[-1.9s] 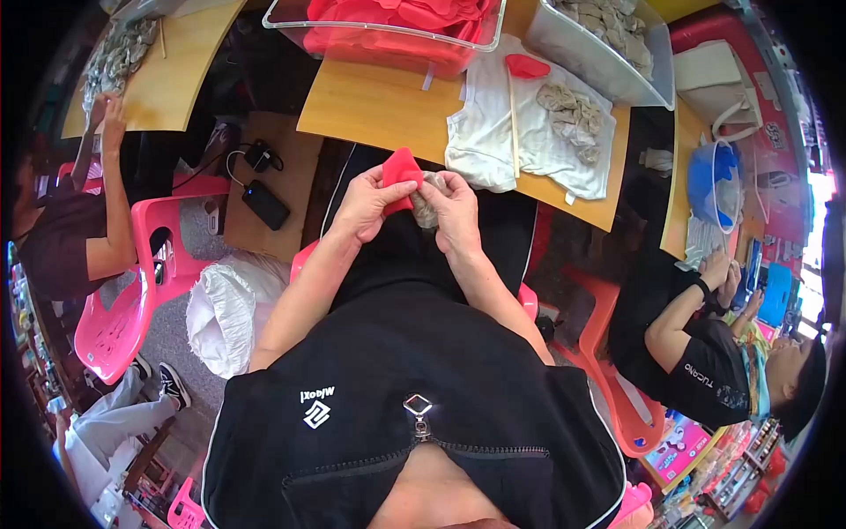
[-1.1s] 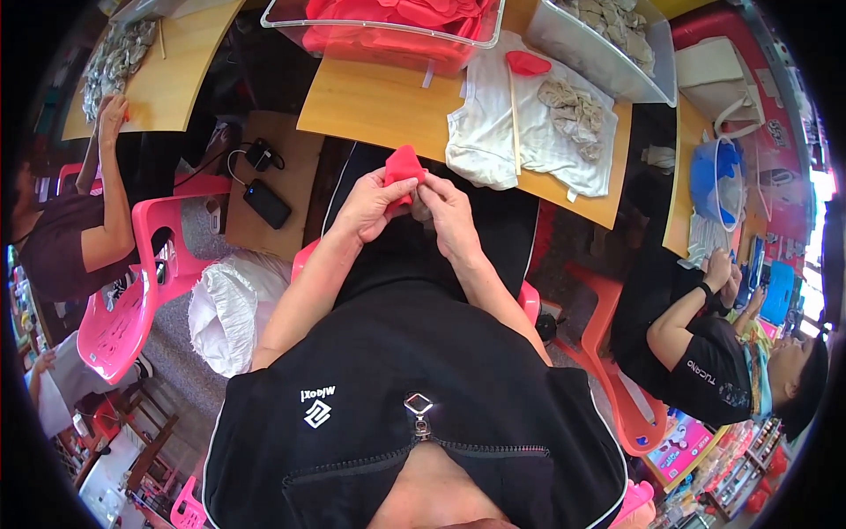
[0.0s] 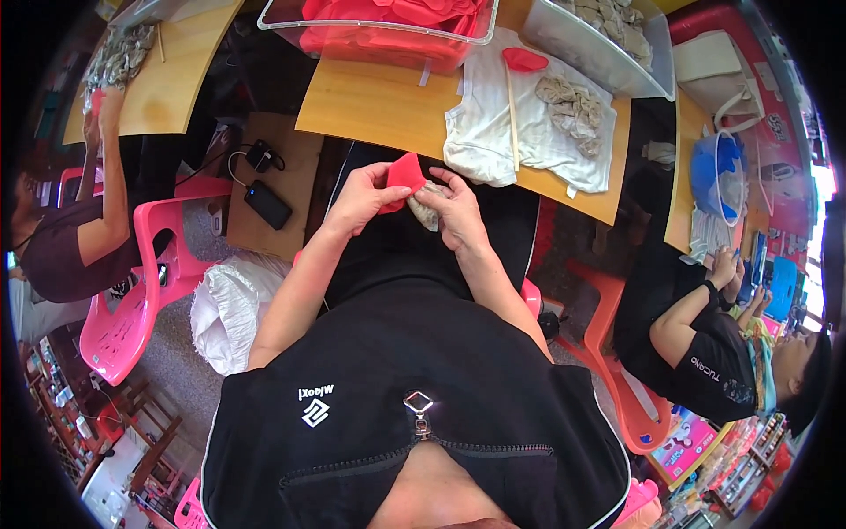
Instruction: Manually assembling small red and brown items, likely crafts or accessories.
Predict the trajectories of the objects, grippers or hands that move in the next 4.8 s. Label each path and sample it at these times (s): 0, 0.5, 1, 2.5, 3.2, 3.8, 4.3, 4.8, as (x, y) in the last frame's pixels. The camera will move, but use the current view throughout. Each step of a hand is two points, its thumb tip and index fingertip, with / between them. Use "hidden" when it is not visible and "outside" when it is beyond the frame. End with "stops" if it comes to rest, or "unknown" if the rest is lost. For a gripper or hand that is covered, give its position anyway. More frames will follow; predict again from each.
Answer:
red fish-shaped fabric pouch: (403, 179) (401, 180) (399, 171) (407, 195) (405, 195) (406, 198) (404, 190) (400, 185)
beige fabric stuffing wad: (427, 205) (427, 197) (419, 195) (436, 183) (438, 184) (439, 189) (435, 190) (429, 184)
left hand: (408, 188)/(409, 175) (412, 187)/(413, 179) (401, 169)/(409, 171) (412, 205)/(410, 185) (406, 179)/(406, 176) (408, 175)/(409, 171) (418, 188)/(419, 184) (406, 171)/(409, 160)
right hand: (418, 192)/(430, 168) (419, 183)/(430, 166) (412, 181)/(416, 174) (433, 193)/(430, 182) (424, 194)/(429, 179) (426, 195)/(426, 188) (426, 193)/(426, 183) (424, 192)/(420, 183)

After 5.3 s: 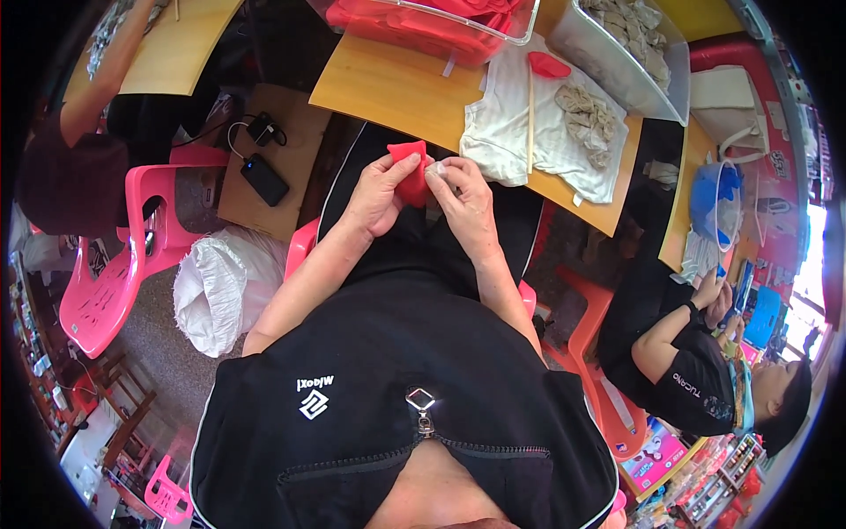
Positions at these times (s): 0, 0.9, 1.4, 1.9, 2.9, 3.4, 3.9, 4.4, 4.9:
red fish-shaped fabric pouch: (410, 173) (426, 170) (414, 179) (410, 181) (417, 176) (410, 175) (410, 178) (384, 132) (430, 97)
beige fabric stuffing wad: (436, 173) (444, 187) (433, 189) (439, 185) (434, 175) (431, 179) (422, 170) (381, 124) (422, 89)
left hand: (412, 156)/(424, 152) (426, 178)/(428, 161) (421, 194)/(421, 175) (414, 162)/(421, 164) (419, 164)/(427, 161) (410, 161)/(419, 155) (400, 153)/(424, 156) (337, 138)/(371, 121) (356, 147)/(384, 139)
right hand: (431, 179)/(433, 171) (441, 186)/(449, 179) (438, 178)/(438, 172) (430, 185)/(438, 178) (427, 179)/(429, 168) (428, 181)/(432, 174) (409, 193)/(430, 167) (396, 148)/(399, 118) (442, 112)/(446, 95)

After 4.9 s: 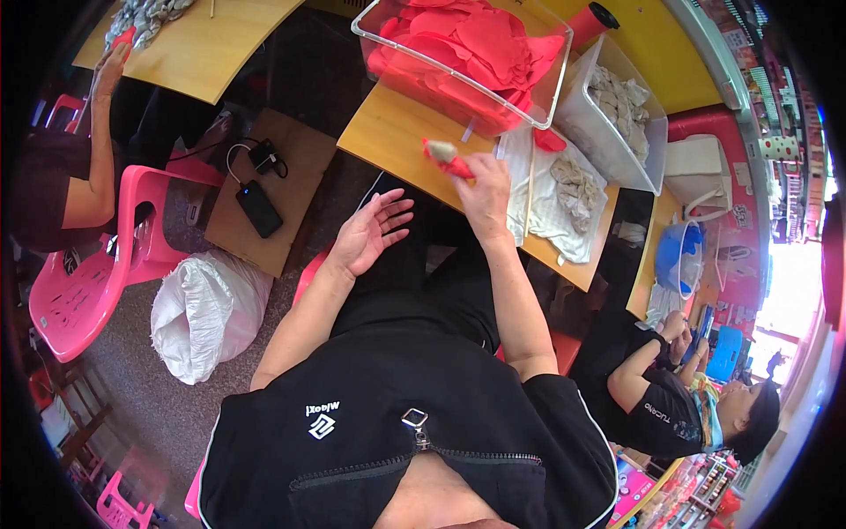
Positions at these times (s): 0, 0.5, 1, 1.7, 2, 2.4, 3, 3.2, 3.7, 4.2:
red fish-shaped fabric pouch: (448, 160) (435, 192) (435, 197) (430, 201) (431, 207) (427, 207) (446, 152) (441, 149) (458, 155) (429, 185)
beige fabric stuffing wad: (442, 151) (427, 179) (443, 198) (439, 195) (440, 201) hidden hidden hidden (470, 162) hidden
left hand: (375, 196)/(400, 193) (411, 179)/(418, 162) (415, 183)/(422, 177) (409, 184)/(420, 177) (420, 191)/(431, 185) (414, 189)/(424, 185) (375, 195)/(387, 192) (383, 203)/(395, 203) (393, 213)/(403, 214) (422, 174)/(432, 169)
right hand: (456, 175)/(463, 160) (436, 207)/(443, 182) (441, 210)/(451, 190) (442, 209)/(454, 191) (445, 211)/(449, 199) (426, 225)/(429, 203) (455, 168)/(452, 150) (452, 164)/(447, 147) (482, 171)/(483, 147) (446, 203)/(446, 187)

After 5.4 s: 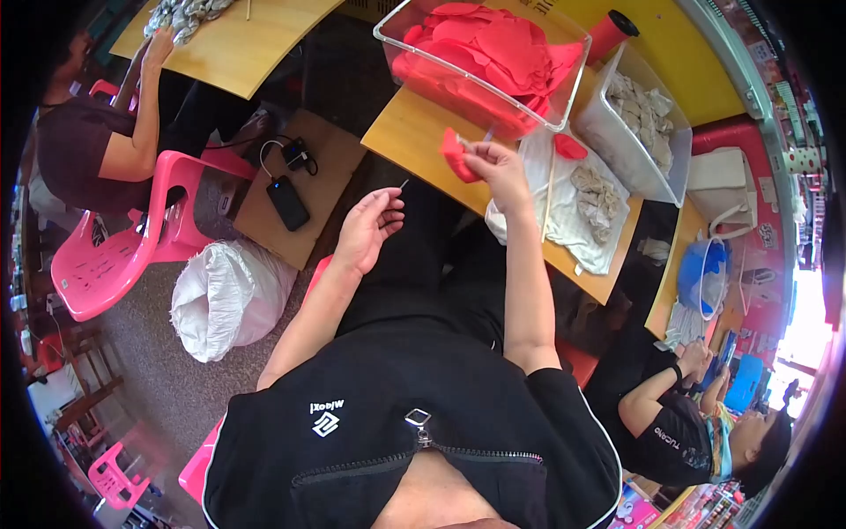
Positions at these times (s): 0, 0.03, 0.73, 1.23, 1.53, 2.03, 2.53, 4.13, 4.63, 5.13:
red fish-shaped fabric pouch: (459, 157) (457, 163) (419, 179) (429, 189) (472, 170) (449, 175) (433, 199) (436, 224) (437, 233) (427, 227)
beige fabric stuffing wad: hidden hidden (431, 170) (435, 179) (444, 175) (459, 168) hidden hidden hidden hidden
left hand: (383, 194)/(397, 192) (386, 196)/(398, 193) (430, 180)/(437, 172) (399, 170)/(418, 165) (377, 186)/(398, 183) (425, 188)/(433, 180) (426, 195)/(438, 186) (430, 215)/(436, 202) (429, 219)/(439, 209) (420, 215)/(426, 208)
right hand: (471, 159)/(474, 146) (470, 164)/(477, 150) (443, 199)/(448, 169) (446, 199)/(450, 185) (474, 173)/(482, 164) (463, 185)/(470, 176) (450, 199)/(451, 193) (457, 211)/(462, 205) (448, 226)/(450, 214) (452, 230)/(456, 218)

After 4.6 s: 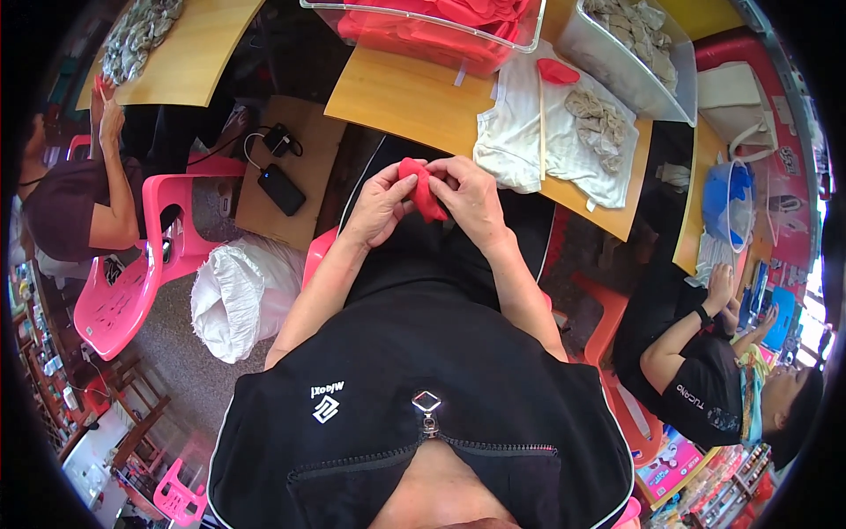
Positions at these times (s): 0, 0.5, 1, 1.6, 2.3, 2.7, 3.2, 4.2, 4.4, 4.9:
red fish-shaped fabric pouch: (423, 189) (414, 184) (429, 124) (449, 104) (431, 129) (432, 123) (426, 163) (581, 266) (526, 257) hidden
left hand: (411, 176)/(421, 163) (403, 173)/(409, 165) (366, 159)/(383, 145) (405, 178)/(409, 160) (376, 139)/(395, 135) (383, 148)/(388, 140) (403, 156)/(408, 146) (356, 177)/(359, 171) (349, 174)/(351, 167) (337, 173)/(341, 167)
right hand: (432, 180)/(433, 166) (441, 183)/(442, 169) (437, 140)/(438, 127) (450, 106)/(464, 101) (439, 136)/(443, 126) (433, 131)/(447, 121) (435, 165)/(443, 156) (587, 265)/(585, 264) (532, 246)/(532, 250) (521, 233)/(516, 235)

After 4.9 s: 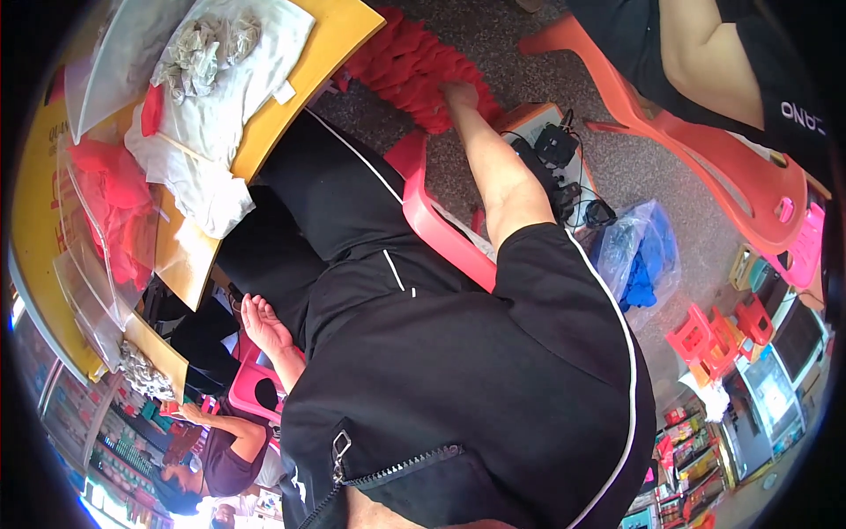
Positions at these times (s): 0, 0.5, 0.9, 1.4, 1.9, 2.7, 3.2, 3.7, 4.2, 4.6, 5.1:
red fish-shaped fabric pouch: hidden hidden hidden (442, 110) (510, 105) (319, 395) (374, 336) hidden hidden hidden hidden
flat red fabric pouch: (152, 110) (152, 110) (152, 110) (152, 110) (152, 110) (152, 110) (152, 110) (152, 110) (152, 110) (150, 108) (153, 251)
left hand: (247, 303)/(245, 295) (240, 303)/(239, 294) (239, 307)/(238, 299) (247, 308)/(245, 299) (290, 314)/(305, 304) (323, 392)/(317, 387) (384, 342)/(382, 334) (360, 334)/(365, 329) (316, 399)/(312, 392) (252, 389)/(234, 370) (158, 333)/(147, 307)
right hand: (432, 83)/(436, 87) (433, 96)/(437, 99) (437, 110)/(442, 112) (441, 103)/(447, 101) (513, 103)/(519, 91) (255, 330)/(246, 326) (278, 290)/(273, 283) (283, 285)/(274, 280) (218, 305)/(212, 297) (151, 98)/(144, 95) (153, 247)/(151, 242)

